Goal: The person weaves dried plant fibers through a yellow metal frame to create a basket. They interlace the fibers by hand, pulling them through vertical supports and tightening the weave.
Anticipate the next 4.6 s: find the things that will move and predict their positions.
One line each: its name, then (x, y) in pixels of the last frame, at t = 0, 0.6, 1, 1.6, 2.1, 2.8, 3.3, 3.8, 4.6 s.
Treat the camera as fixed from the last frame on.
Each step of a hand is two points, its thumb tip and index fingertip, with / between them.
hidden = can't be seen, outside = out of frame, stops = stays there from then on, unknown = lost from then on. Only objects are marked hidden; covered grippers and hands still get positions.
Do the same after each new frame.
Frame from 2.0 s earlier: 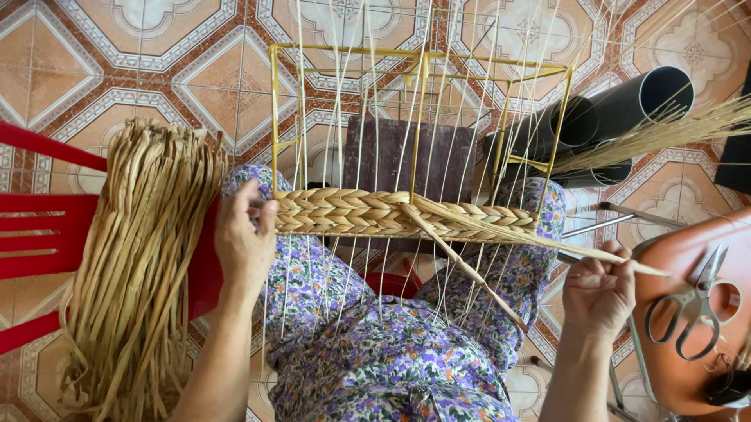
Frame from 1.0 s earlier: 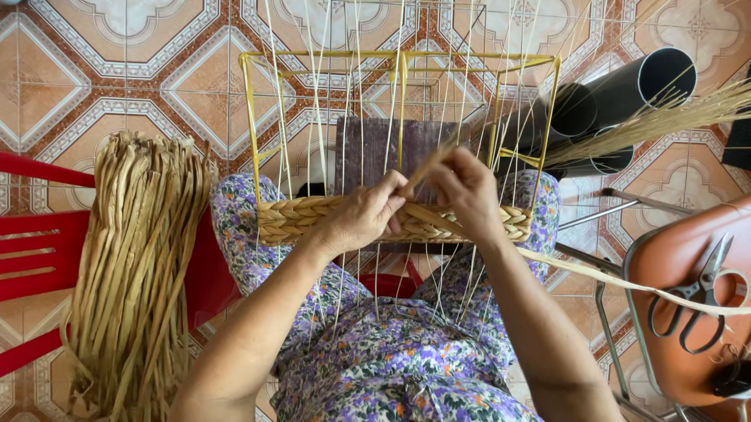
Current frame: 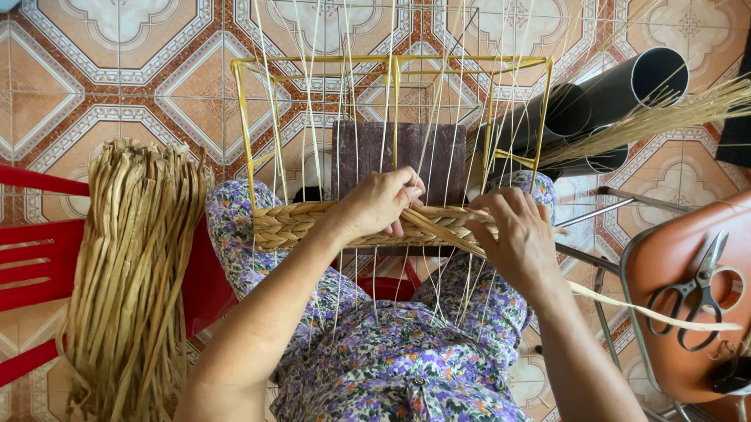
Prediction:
short dried fiber strand: (452, 213) (519, 205) (456, 228) (474, 225) (465, 188) (475, 204) (503, 198) (480, 214) (508, 244)
thick pale dried fiber strand: (577, 288) (523, 135) (528, 169) (599, 243) (589, 229) (603, 271) (591, 266) (585, 156) (501, 206)
left hand: (416, 190)/(418, 192) (419, 198)/(415, 199) (423, 200)/(423, 201) (418, 178)/(420, 176) (447, 199)/(440, 202) (443, 202)/(452, 198) (448, 193)/(439, 175) (461, 194)/(455, 202) (462, 199)/(466, 201)
right hand: (469, 226)/(477, 215) (441, 187)/(444, 186) (515, 190)/(494, 188) (507, 217)/(512, 215) (490, 213)/(488, 205) (488, 209)/(503, 198) (495, 235)/(500, 227) (512, 215)/(508, 208) (520, 210)/(521, 188)

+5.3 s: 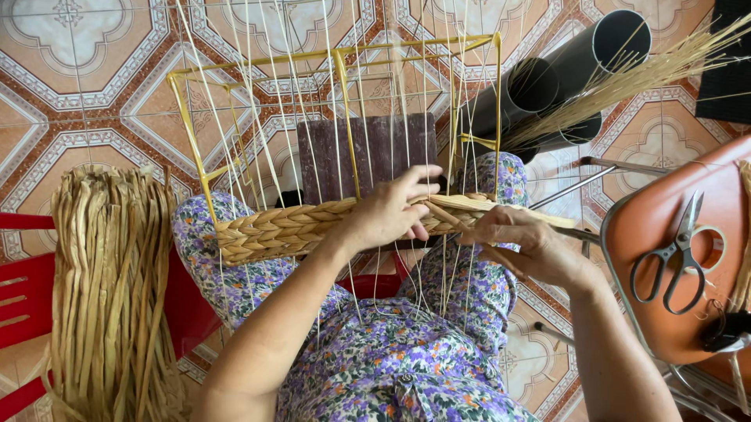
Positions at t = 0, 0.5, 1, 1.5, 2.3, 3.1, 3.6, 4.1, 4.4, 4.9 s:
short dried fiber strand: (475, 238) (451, 156) (475, 191) (485, 196) (469, 201) (496, 217) (489, 215) (476, 167) (484, 180) (487, 193)
thick pale dried fiber strand: (516, 212) (456, 209) (493, 224) (471, 219) (535, 149) (510, 186) (592, 240) (580, 239) (573, 239) (589, 250)
left hand: (426, 202)/(434, 181) (432, 188)/(434, 186) (448, 182)/(452, 181) (446, 194)/(452, 170) (458, 181)/(454, 181) (468, 191)/(473, 184) (453, 183)/(451, 178) (465, 188)/(469, 185) (467, 184)/(470, 183) (465, 179)/(468, 170)
right hand: (484, 248)/(469, 227) (452, 180)/(451, 176) (493, 195)/(509, 190) (493, 224)/(498, 214) (475, 186)/(473, 177) (519, 192)/(522, 177) (512, 237)/(508, 205) (486, 184)/(483, 172) (488, 186)/(484, 183) (504, 192)/(510, 186)

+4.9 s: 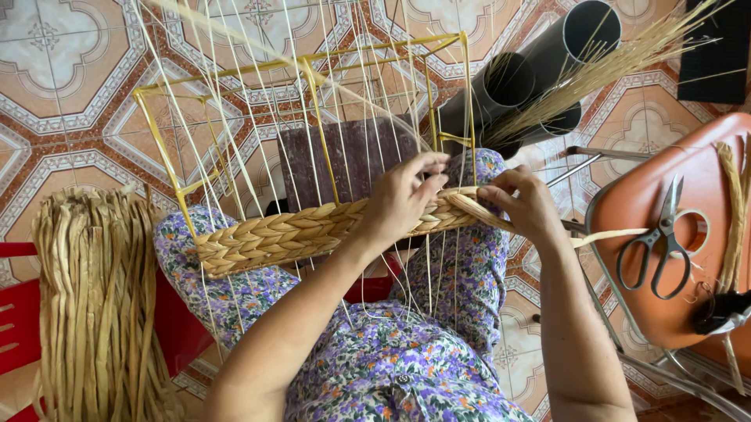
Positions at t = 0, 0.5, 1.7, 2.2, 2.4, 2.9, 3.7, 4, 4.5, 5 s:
yellow metal basket frame with woven fibers: (332, 176) (338, 180) (322, 185) (322, 185) (322, 185) (322, 185) (319, 182) stops
thick pale dried fiber strand: (575, 241) (538, 229) (538, 229) (538, 229) (538, 229) (538, 229) (571, 237) (570, 233) (560, 236) (549, 126)
long thin dried fiber strand: hidden hidden outside (104, 338) (136, 342) (20, 376) (618, 226) (612, 213) (605, 196) (622, 204)
left hand: (441, 178)/(445, 168) (387, 279)/(395, 253) (54, 269)/(52, 267) (276, 247)/(270, 232) (249, 242)/(256, 234) (78, 273)/(74, 269) (450, 190)/(445, 184) (443, 201)/(438, 194) (445, 182)/(438, 177) (461, 188)/(450, 189)
right hand: (485, 189)/(491, 182) (402, 277)/(390, 261) (397, 286)/(390, 269) (334, 243)/(326, 208) (471, 199)/(461, 191) (704, 226)/(708, 218) (472, 193)/(472, 184) (466, 192)/(464, 178) (468, 205)/(477, 195) (495, 171)/(501, 162)

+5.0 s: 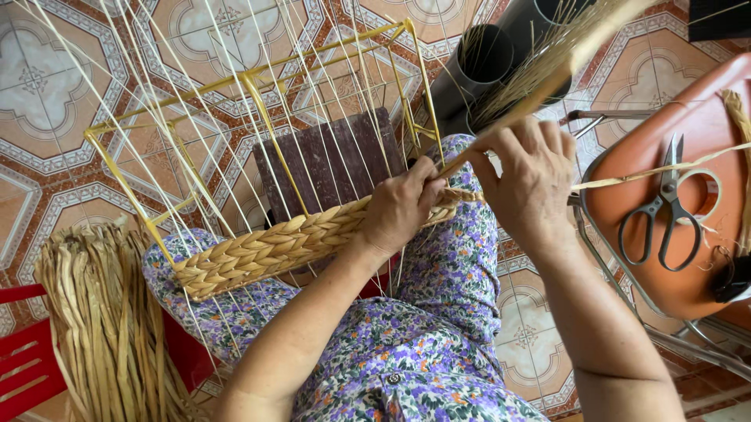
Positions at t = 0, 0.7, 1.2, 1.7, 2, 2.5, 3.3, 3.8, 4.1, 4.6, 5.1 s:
thick pale dried fiber strand: (534, 100) (476, 85) (428, 85) (408, 119) (426, 119) (524, 119) (494, 74) (400, 67) (473, 59) (476, 59) (534, 69)
long thin dried fiber strand: (610, 182) (609, 185) (613, 189) (613, 189) (613, 189) (613, 189) (613, 189) (612, 201) (607, 188) (569, 153) (380, 189)
left hand: (444, 180)/(433, 182) (432, 175)/(421, 160) (434, 170)/(430, 157) (429, 164)/(437, 164) (431, 165)/(433, 166) (433, 170)/(421, 174) (454, 173)/(446, 169) (448, 169)/(447, 165) (430, 172)/(433, 163) (429, 144)/(422, 145) (373, 228)/(389, 215)
right hand: (473, 160)/(479, 150) (459, 171)/(480, 133) (456, 156)/(440, 141) (476, 143)/(463, 129) (478, 137)/(473, 147) (530, 137)/(521, 138) (475, 160)/(471, 162) (459, 173)/(456, 166) (450, 171)/(455, 160) (455, 179)/(447, 149) (459, 178)/(451, 156)

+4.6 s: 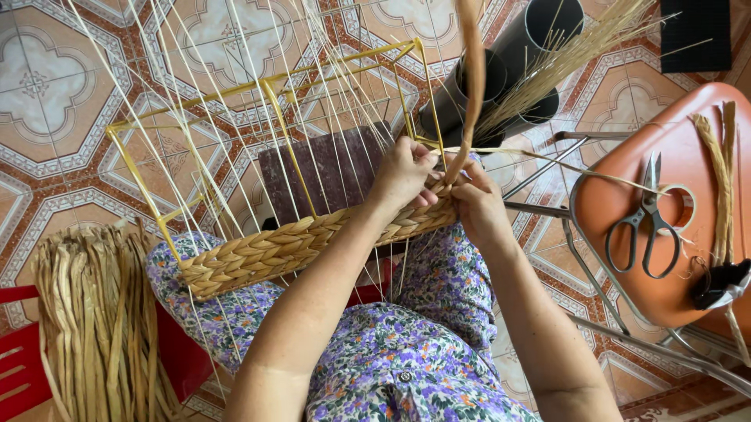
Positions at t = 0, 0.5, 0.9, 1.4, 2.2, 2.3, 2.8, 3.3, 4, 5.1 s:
thick pale dried fiber strand: (475, 76) (528, 88) (300, 183) (357, 85) (316, 204) (319, 200) (372, 200) (307, 218) (346, 222) (275, 258)
long thin dried fiber strand: (563, 164) (386, 193) (346, 315) (366, 315) (364, 311) (364, 311) (321, 215) (394, 247) (187, 204) (222, 317)
left hand: (431, 153)/(424, 154) (377, 231)/(393, 219) (316, 358)/(318, 376) (411, 181)/(416, 159) (410, 198)/(393, 180) (434, 215)/(415, 169) (350, 176)/(369, 184) (415, 161)/(410, 180) (331, 179)/(273, 136) (127, 295)/(115, 297)
right hand: (455, 188)/(448, 159) (460, 186)/(452, 165) (436, 179)/(429, 164) (441, 169)/(443, 162) (434, 163)/(438, 158) (438, 164)/(441, 152) (421, 181)/(418, 170) (433, 166)/(428, 160) (415, 177)/(409, 171) (433, 182)/(426, 180)

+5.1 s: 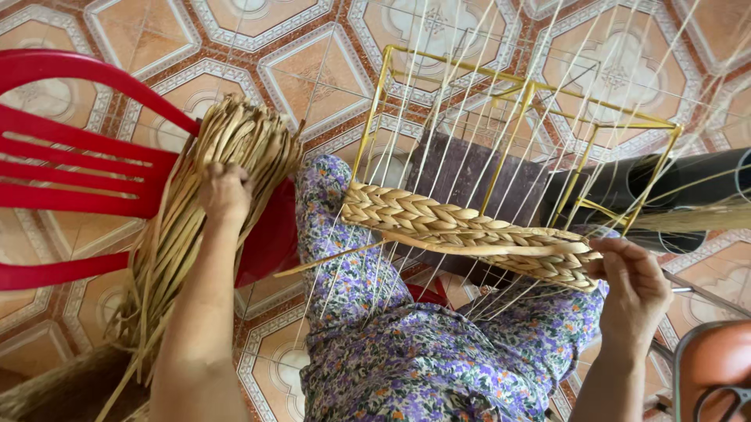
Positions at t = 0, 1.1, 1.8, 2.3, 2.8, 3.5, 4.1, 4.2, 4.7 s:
yellow metal basket frame with woven fibers: (490, 193) (502, 192) (509, 192) (501, 191) (490, 190) (487, 193) (490, 194) (484, 193) (494, 193)
thick pale dried fiber strand: (493, 249) (493, 249) (493, 249) (493, 249) (609, 253) (549, 270) (617, 256) (621, 260) (575, 221)
long golden dried fiber strand: (176, 270) (362, 213) (361, 223) (358, 221) (371, 226) (365, 226) (369, 230) (366, 231) (306, 254)
left hand: (253, 178)/(243, 173) (565, 263)/(562, 253) (599, 271)/(603, 248) (578, 262)/(569, 252) (587, 239)/(582, 233) (577, 248)/(575, 239) (570, 265)/(584, 232) (556, 268)/(584, 234) (536, 220)/(533, 215)
right hand: (614, 252)/(609, 247) (592, 267)/(595, 250) (595, 263)/(595, 262) (595, 260)/(597, 259) (606, 242)/(615, 234) (597, 264)/(605, 264) (594, 230)/(602, 228) (591, 227)/(599, 224) (575, 243)/(579, 228)

